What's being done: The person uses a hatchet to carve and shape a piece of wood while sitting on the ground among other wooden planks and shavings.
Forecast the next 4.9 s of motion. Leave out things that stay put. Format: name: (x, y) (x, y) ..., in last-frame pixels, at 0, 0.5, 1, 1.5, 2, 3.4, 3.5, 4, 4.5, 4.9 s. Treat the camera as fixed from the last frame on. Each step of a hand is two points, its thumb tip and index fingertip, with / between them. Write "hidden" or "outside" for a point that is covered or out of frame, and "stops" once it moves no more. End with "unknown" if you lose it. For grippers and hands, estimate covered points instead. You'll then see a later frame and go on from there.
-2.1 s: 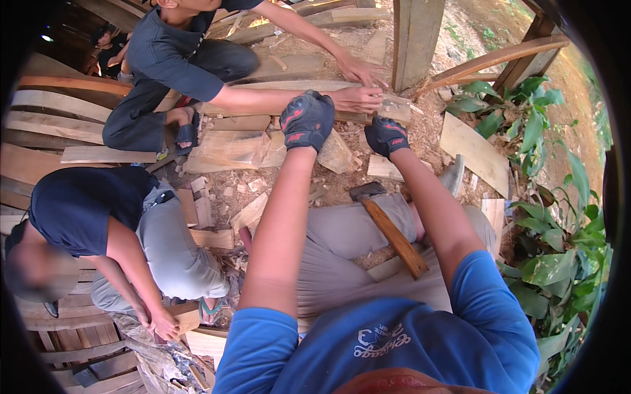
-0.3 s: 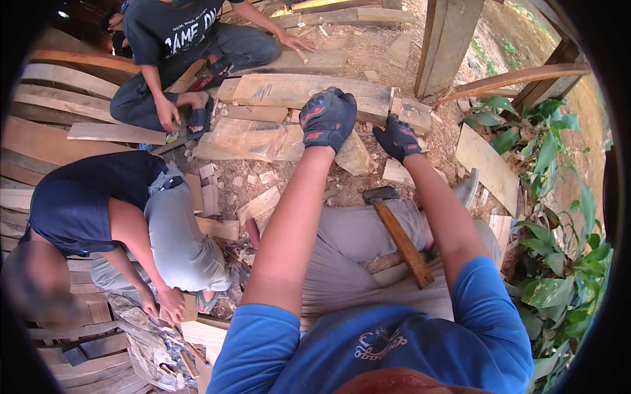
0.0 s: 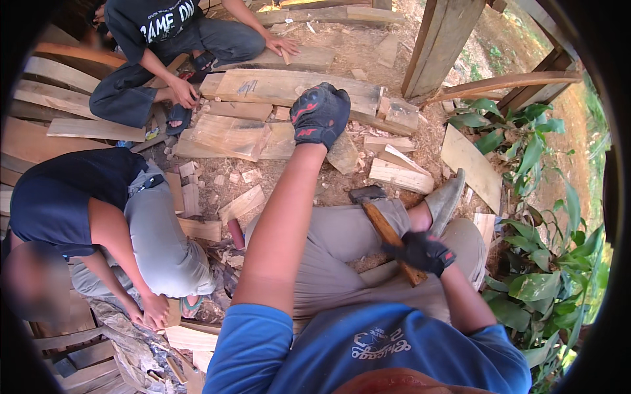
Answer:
hatchet with wooden handle: (385, 229) (406, 161) (413, 111) (418, 98) (408, 105) (387, 210) (387, 208) (383, 206) stops
thick tapered wood block: (340, 151) (337, 153) (335, 151) (335, 150) (336, 150) (389, 142) (401, 138) (371, 130) (360, 129) (344, 129)
left hand: (339, 92)/(332, 100) (334, 97)/(326, 101) (331, 94)/(325, 100) (332, 95)/(325, 101) (333, 93)/(326, 100) (396, 95)/(385, 95) (406, 95)/(396, 95) (385, 82)/(368, 80) (376, 79)/(355, 76) (354, 76)/(340, 86)
right hand: (385, 245)/(403, 247) (403, 209)/(414, 202) (414, 142)/(428, 139) (417, 138)/(431, 134) (414, 144)/(427, 140) (374, 234)/(378, 234) (373, 232)/(378, 233) (370, 232)/(374, 232) stops

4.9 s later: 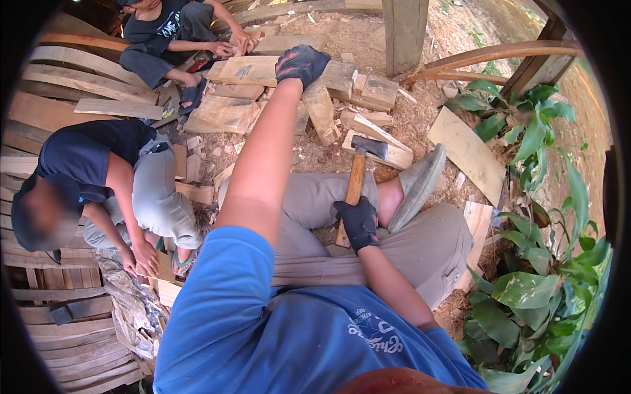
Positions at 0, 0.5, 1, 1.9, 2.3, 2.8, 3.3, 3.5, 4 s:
hatchet with wooden handle: (355, 181) (356, 181) (357, 176) (365, 177) (360, 153) (371, 140) (380, 129) (341, 157) (341, 158)
thick tapered wood block: (317, 103) (316, 105) (298, 110) (305, 109) (308, 112) (306, 112) stops
left hand: (323, 55)/(314, 65) (323, 58)/(314, 68) (296, 71)/(291, 74) (292, 67)/(284, 70) (294, 67)/(284, 71) (291, 68)/(283, 74) (289, 70)/(282, 75) stops
right hand: (337, 204)/(344, 208) (338, 202)/(347, 206) (342, 202)/(341, 198) (348, 195)/(356, 202) (339, 176)/(345, 184) (343, 165)/(350, 172) (345, 157)/(350, 170) (331, 177)/(336, 188) (330, 178)/(337, 187)

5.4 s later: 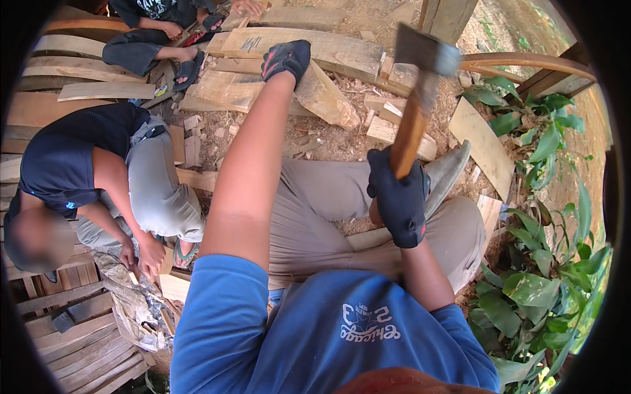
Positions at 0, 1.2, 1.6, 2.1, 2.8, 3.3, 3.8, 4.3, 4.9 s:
hatchet with wooden handle: (412, 123) (435, 136) (386, 138) (372, 144) (405, 121) (377, 142) (366, 149) (366, 151) (335, 133)
thick tapered wood block: (321, 95) (322, 95) (323, 94) (322, 94) (323, 93) (327, 91) (328, 89) (321, 89) (283, 80)
left hand: (303, 46)/(290, 51) (304, 45)/(291, 50) (304, 43)/(292, 48) (296, 44)/(289, 49) (295, 44)/(289, 48) (305, 43)/(297, 46) (303, 42)/(297, 45) (313, 39)/(324, 50) (258, 31)/(273, 35)
right hand: (369, 157)/(375, 169) (379, 155)/(380, 169) (363, 162)/(367, 176) (355, 166)/(362, 179) (370, 161)/(374, 176) (359, 163)/(363, 177) (353, 172)/(364, 180) (356, 195)/(362, 197) (342, 182)/(350, 183)

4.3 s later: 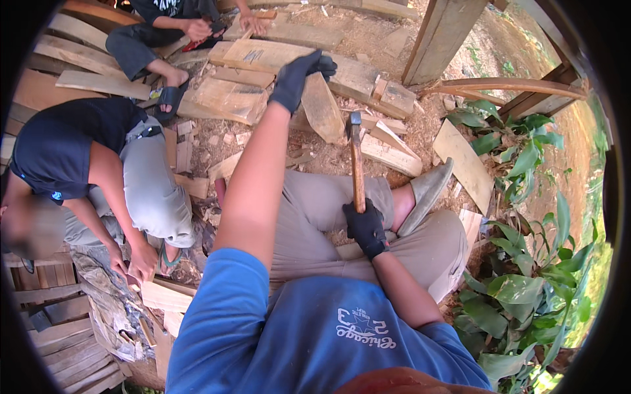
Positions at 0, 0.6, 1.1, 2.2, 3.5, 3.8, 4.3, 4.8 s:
hatchet with wooden handle: (357, 165) (331, 147) (340, 150) (317, 117) (355, 162) (355, 165) (397, 123) (329, 144)
thick tapered wood block: (320, 105) (288, 93) (291, 92) (280, 100) (274, 98) (270, 105) stops
left hand: (319, 58)/(327, 68) (270, 44)/(284, 50) (260, 49)/(274, 53) (239, 68)/(257, 68) (248, 59)/(255, 65) (257, 58)/(250, 71) (254, 57)/(241, 61) (252, 58)/(242, 61)
right hand: (347, 207)/(352, 210) (335, 193)/(341, 195) (338, 194)/(342, 198) (326, 138)/(330, 141) (348, 201)/(353, 207) (348, 193)/(349, 204) (364, 174)/(365, 178) (332, 190)/(342, 193)

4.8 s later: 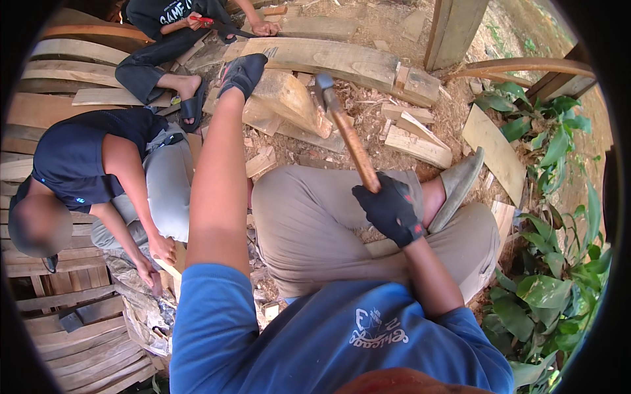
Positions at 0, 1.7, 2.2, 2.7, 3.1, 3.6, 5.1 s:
hatchet with wooden handle: (351, 140) (344, 153) (370, 132) (403, 94) (364, 135) (352, 158) (383, 117)
left hand: (264, 58)/(254, 61) (261, 55)/(256, 59) (257, 57)/(253, 61) (258, 54)/(253, 57) (259, 52)/(254, 55) (260, 51)/(254, 56) (238, 66)/(232, 69)
right hand: (357, 188)/(369, 190) (352, 193)/(361, 196) (355, 180)/(360, 192) (363, 167)/(374, 182) (360, 182)/(363, 189) (351, 197)/(358, 200) (362, 176)/(366, 189)

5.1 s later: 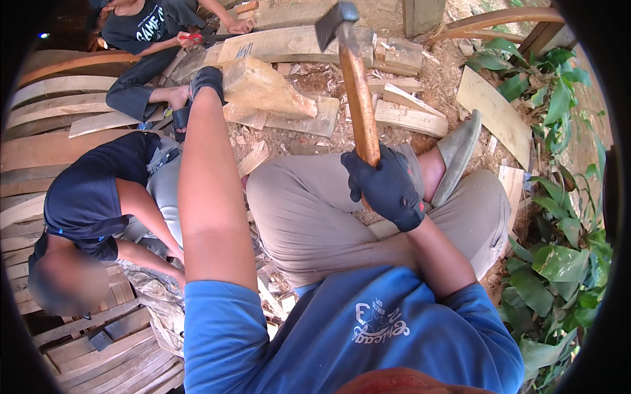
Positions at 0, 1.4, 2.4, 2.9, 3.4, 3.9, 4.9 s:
hatchet with wooden handle: (358, 94) (344, 138) (344, 138) (347, 142) (344, 144) (347, 142) (343, 134)
thick tapered wood block: (264, 90) (250, 112) (259, 112) (258, 113) (256, 118) (266, 107) (267, 106)
left hand: (217, 69)/(213, 74) (203, 87)/(208, 90) (237, 54)/(233, 64) (235, 58)/(234, 67) (242, 51)/(243, 65) (253, 34)/(226, 52) (259, 49)/(254, 60)
right hand: (345, 158)/(353, 170) (336, 176)/(343, 187) (334, 175)/(338, 183) (331, 167)/(331, 181) (329, 168)/(331, 182) (330, 168)/(330, 178) (351, 155)/(362, 153)

